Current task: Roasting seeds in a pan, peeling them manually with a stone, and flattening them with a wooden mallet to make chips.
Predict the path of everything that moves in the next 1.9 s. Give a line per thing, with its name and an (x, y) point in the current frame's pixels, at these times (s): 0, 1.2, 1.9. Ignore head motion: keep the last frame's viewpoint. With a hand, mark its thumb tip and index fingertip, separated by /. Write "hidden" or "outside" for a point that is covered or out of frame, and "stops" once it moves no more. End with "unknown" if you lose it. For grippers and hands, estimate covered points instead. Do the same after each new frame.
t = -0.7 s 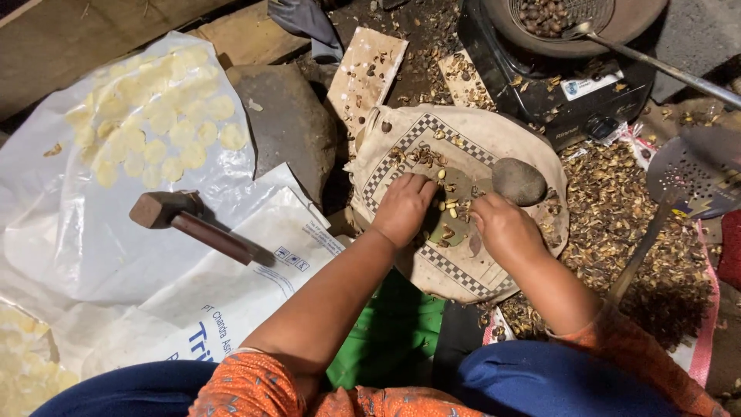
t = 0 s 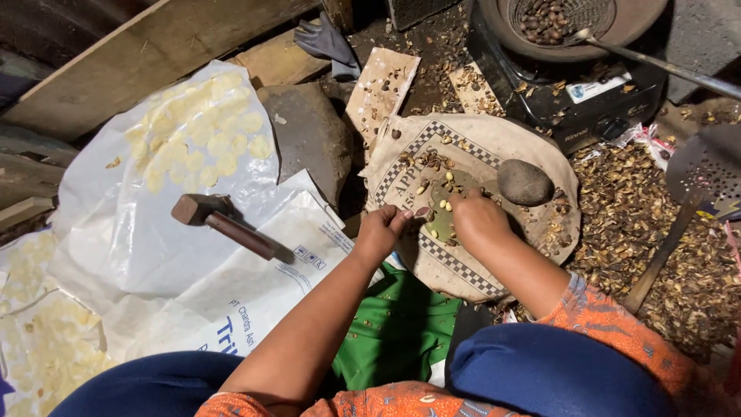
left hand: (409, 212)/(403, 226) (410, 194)/(417, 187) (429, 215)/(437, 213)
right hand: (456, 213)/(456, 202) (455, 212)/(458, 202) (444, 222)/(441, 215)

